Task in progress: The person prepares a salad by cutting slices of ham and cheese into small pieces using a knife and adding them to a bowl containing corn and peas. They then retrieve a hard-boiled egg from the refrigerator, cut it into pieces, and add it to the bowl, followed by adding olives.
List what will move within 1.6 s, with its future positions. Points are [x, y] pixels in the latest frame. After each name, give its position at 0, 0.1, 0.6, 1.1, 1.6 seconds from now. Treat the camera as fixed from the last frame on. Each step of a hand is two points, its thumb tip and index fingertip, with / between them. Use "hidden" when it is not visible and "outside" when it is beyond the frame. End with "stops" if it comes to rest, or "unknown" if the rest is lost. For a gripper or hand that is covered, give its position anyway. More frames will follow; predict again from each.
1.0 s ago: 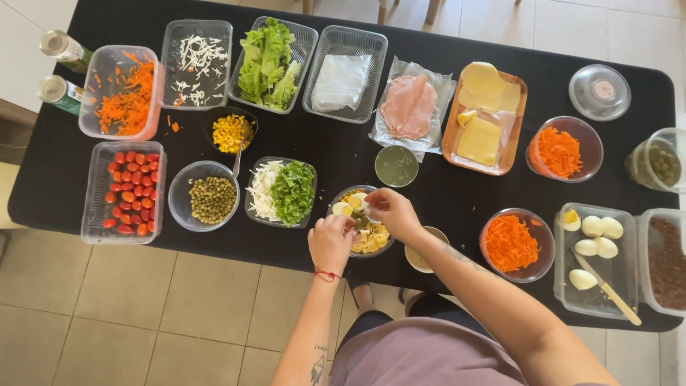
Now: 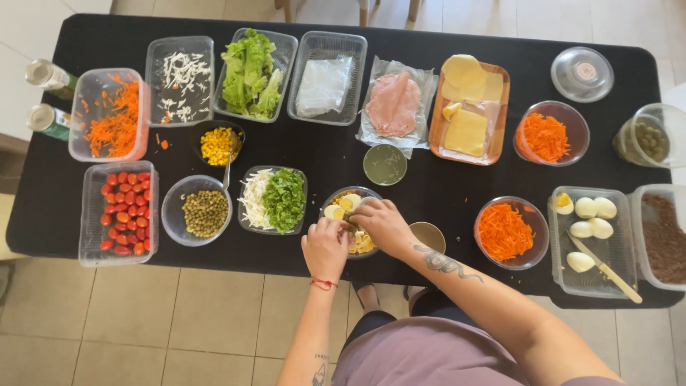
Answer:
small clear plastic dressing cup: [368, 204] [370, 204] [378, 206] [388, 203] [388, 203]
left hand: [345, 234]/[344, 228] [345, 232]/[344, 221] [360, 229]/[360, 204] [389, 218]/[389, 225] [381, 231]/[369, 191]
right hand: [362, 226]/[354, 222] [366, 227]/[358, 223] [382, 224]/[371, 215] [381, 224]/[381, 244] [390, 239]/[372, 209]

